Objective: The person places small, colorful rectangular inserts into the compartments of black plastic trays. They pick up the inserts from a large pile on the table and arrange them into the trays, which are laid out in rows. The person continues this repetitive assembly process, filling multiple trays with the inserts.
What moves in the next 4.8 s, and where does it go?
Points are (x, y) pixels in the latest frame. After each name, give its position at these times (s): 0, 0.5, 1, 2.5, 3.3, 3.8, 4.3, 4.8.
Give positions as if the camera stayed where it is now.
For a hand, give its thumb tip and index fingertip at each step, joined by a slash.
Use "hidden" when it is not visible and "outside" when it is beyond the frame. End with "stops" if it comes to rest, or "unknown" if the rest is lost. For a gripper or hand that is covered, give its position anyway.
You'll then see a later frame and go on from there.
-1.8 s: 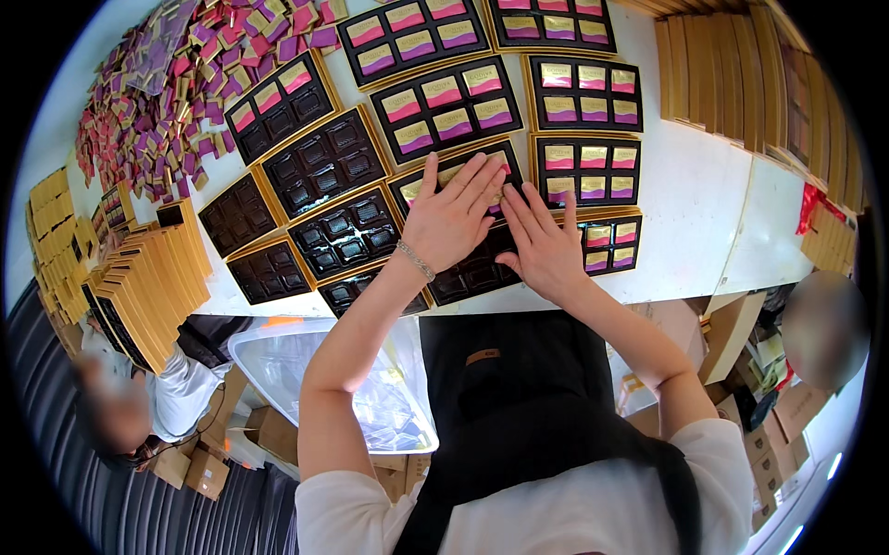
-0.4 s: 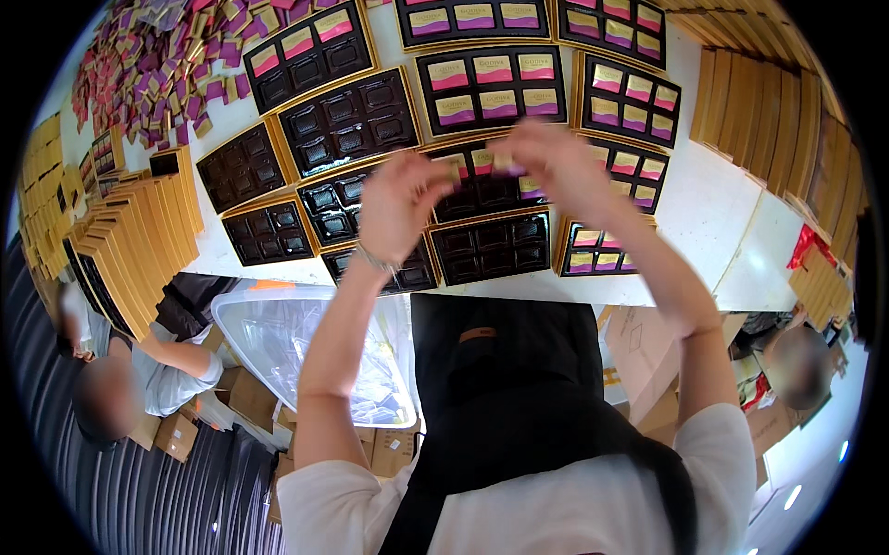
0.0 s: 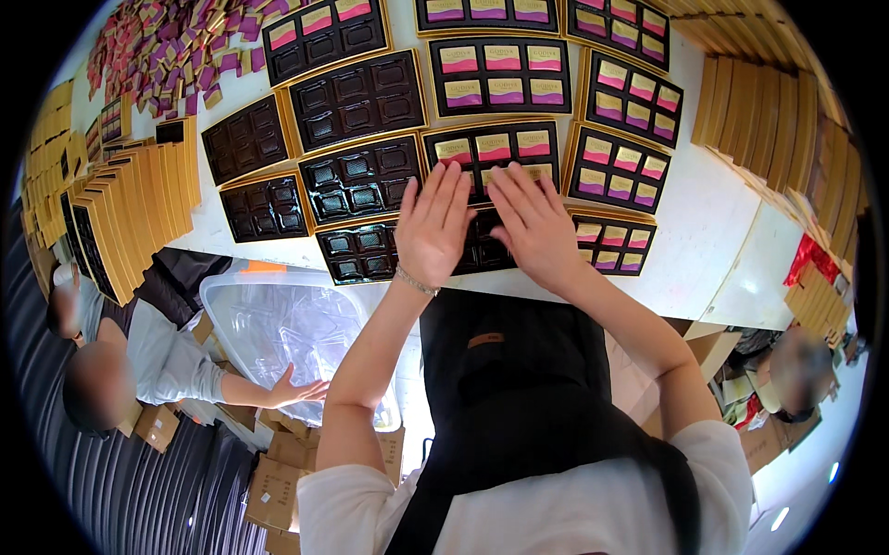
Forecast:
purple and gold insert: (455, 160) (458, 172) (461, 183) stops
purple and gold insert: (508, 156) (504, 167) (500, 178) stops
pink and gold insert: hidden hidden hidden (468, 245) (447, 227) (462, 226) (475, 226) (488, 225)
pink and gold insert: hidden hidden hidden (483, 232) (493, 231) (517, 224) stops
pink and gold insert: hidden hidden hidden (526, 222) (544, 222) (555, 223) stops
left hand: (467, 211)/(464, 176) (478, 239)/(469, 184) outside (467, 222)/(473, 212) (436, 241)/(447, 230) (456, 246)/(462, 208) (485, 269)/(488, 223) (469, 188)/(481, 141)
right hand: (496, 234)/(494, 185) (495, 245)/(496, 190) outside (535, 238)/(525, 214) (506, 224)/(499, 212) (491, 260)/(502, 219) (494, 269)/(506, 219) (535, 182)/(545, 141)

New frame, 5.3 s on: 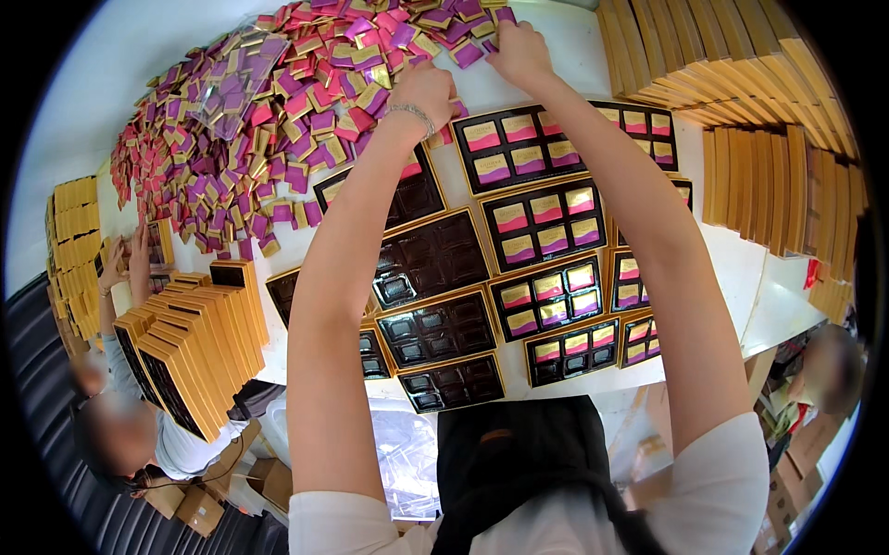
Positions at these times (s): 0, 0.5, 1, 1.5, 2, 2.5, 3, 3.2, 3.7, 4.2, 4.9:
purple and gold insert: (501, 19) (513, 52) (576, 92) (609, 337) (608, 344) (606, 350) stops
purple and gold insert: hidden hidden (462, 88) (535, 220) (590, 367) (586, 375) (581, 383) (580, 378) (577, 363) stops
purple and gold insert: hidden hidden hidden hidden hidden hidden hidden hidden (415, 108) (541, 294) hidden
left hand: (450, 105)/(445, 95) (468, 51)/(460, 34) (460, 76)/(462, 59) (473, 105)/(475, 90) (572, 369)/(579, 353) (570, 365)/(585, 349) (561, 352)/(553, 357) (569, 359)/(562, 363) (413, 114)/(415, 92) (519, 291)/(517, 278) (543, 370)/(547, 348)
right hand: (489, 55)/(502, 32) (512, 64)/(510, 49) (574, 110)/(574, 83) (613, 336)/(617, 319) (590, 378)/(596, 352) (584, 376)/(597, 348) (568, 380)/(577, 362) (570, 377)/(579, 358) (579, 365)/(574, 348) (579, 370)/(576, 351) (563, 380)/(575, 349)

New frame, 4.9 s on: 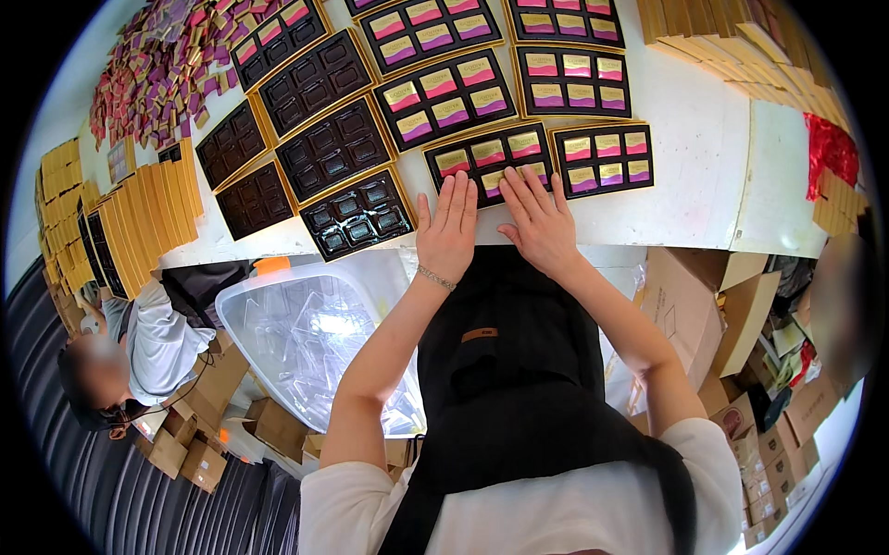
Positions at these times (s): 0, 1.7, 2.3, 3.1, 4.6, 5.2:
purple and gold insert: hidden hidden hidden hidden (262, 117) (284, 91)
left hand: (476, 220)/(469, 182) outside (304, 80)/(302, 66) (298, 13)/(279, 13) (260, 125)/(247, 113) (302, 100)/(279, 87)
right hand: (500, 229)/(505, 182) outside (341, 67)/(339, 52) outside (279, 51)/(288, 45) (263, 57)/(267, 50)

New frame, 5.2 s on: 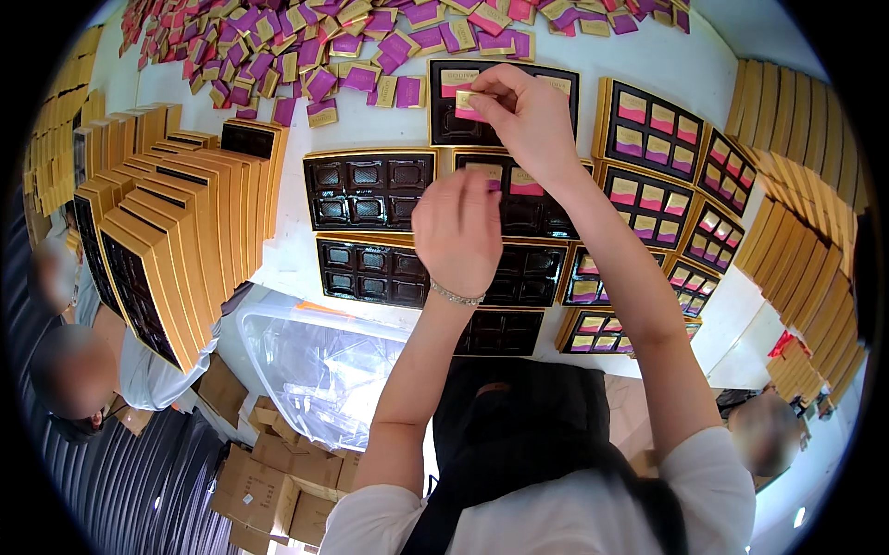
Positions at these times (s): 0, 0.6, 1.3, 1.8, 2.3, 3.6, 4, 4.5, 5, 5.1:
pink and gold insert: (471, 105) (536, 190) (524, 178) (472, 180) (483, 182) stops
purple and gold insert: (485, 178) (488, 179) (462, 142) (465, 132) (468, 122) stops
purple and gold insert: hidden hidden hidden hidden hidden (491, 119) (515, 123) stops
purple and gold insert: hidden hidden hidden hidden hidden (535, 127) (546, 127) (559, 128) stops
left hand: (495, 197)/(484, 171) (494, 201)/(484, 167) (469, 153)/(461, 137) (458, 155)/(473, 110) (438, 38)/(444, 17) (485, 127)/(477, 105) (522, 192)/(501, 114) (493, 52)/(486, 21) (488, 18)/outside (481, 17)/outside
right hand: (470, 102)/(474, 92) (541, 187)/(544, 178) (530, 178)/(532, 170) (467, 240)/(475, 187) (520, 62)/(521, 49) (552, 153)/(550, 135) (527, 187)/(542, 136) (521, 22)/(516, 5) (544, 25)/(534, 5) (557, 39)/(545, 18)

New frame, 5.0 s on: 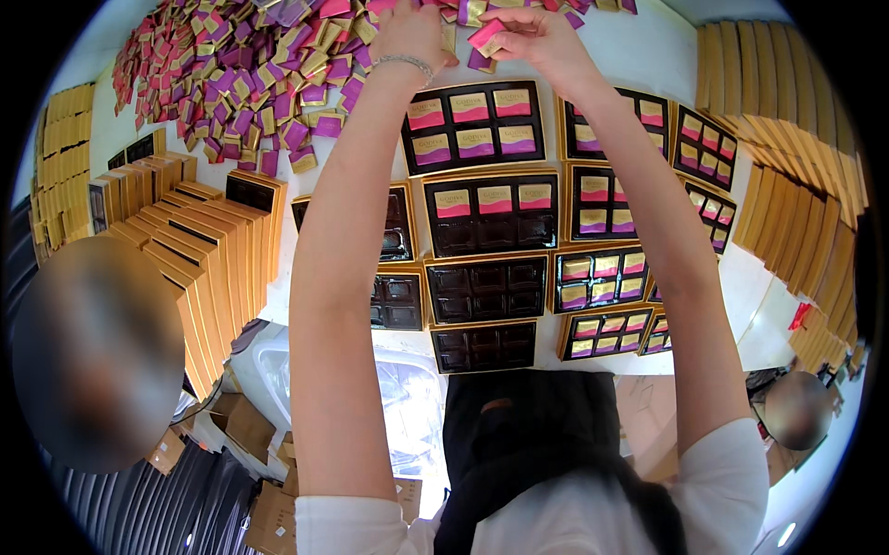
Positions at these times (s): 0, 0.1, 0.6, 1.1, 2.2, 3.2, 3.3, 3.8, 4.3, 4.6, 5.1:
pink and gold insert: (488, 37) (491, 47) (526, 232) (520, 272) hidden (525, 279) stops
pink and gold insert: hidden (443, 48) (478, 241) (483, 279) stops
pink and gold insert: hidden hidden (455, 250) (460, 286) (452, 284) stops
purple and gold insert: hidden hidden hidden hidden hidden (522, 37) (528, 73) (537, 300) (523, 307) stops
purple and gold insert: hidden hidden hidden hidden hidden hidden hidden (469, 287) (489, 306) (493, 307) (529, 232)
left hand: (440, 45)/(427, 17) (433, 45)/(419, 20) (478, 246)/(463, 237) (469, 280)/(453, 269) (499, 320)/(478, 274) (490, 69)/(458, 53) (502, 54)/(470, 33) (457, 288)/(448, 269) (490, 319)/(470, 300) (495, 306)/(486, 294) (521, 229)/(510, 233)
right hand: (486, 41)/(475, 24) (497, 53)/(485, 35) (529, 233)/(524, 227) (529, 295)/(512, 274) (499, 329)/(500, 277) (536, 57)/(538, 34) (524, 41)/(525, 23) (529, 309)/(535, 276) (530, 334)/(526, 308) (527, 335)/(522, 308) (544, 288)/(549, 252)

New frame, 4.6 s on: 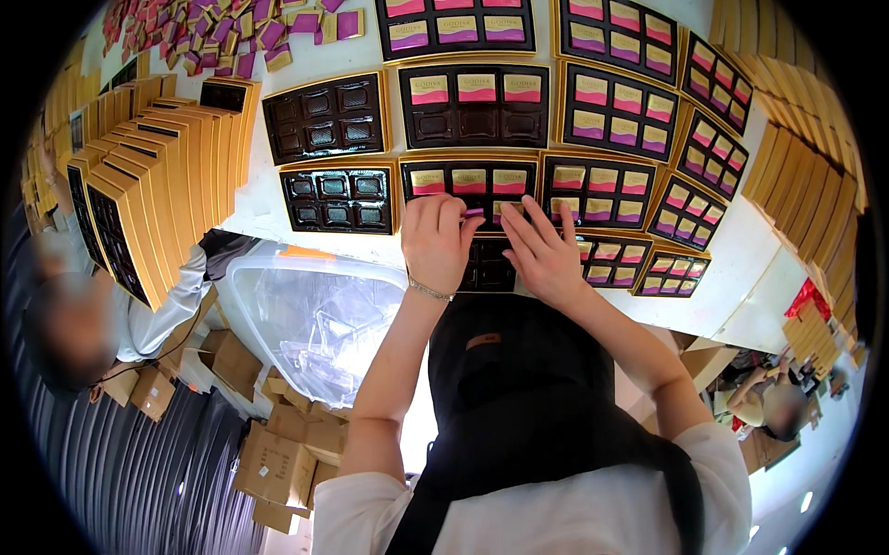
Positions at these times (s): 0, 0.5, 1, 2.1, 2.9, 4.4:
purple and gold insert: (472, 212) (518, 131) hidden (529, 127) stops
purple and gold insert: hidden hidden hidden hidden (506, 49) (487, 128)
purple and gold insert: hidden hidden hidden hidden (438, 56) (441, 129)
black tray with gold rim: (456, 17) (456, 17) (456, 17) (456, 17) (456, 17) outside
left hand: (476, 214)/(466, 197) (508, 129)/(496, 132) outside outside (441, 58)/(451, 29) outside
right hand: (512, 254)/(507, 221) (531, 195)/(538, 152) (504, 187)/(511, 138) outside (495, 52)/(510, 49) outside

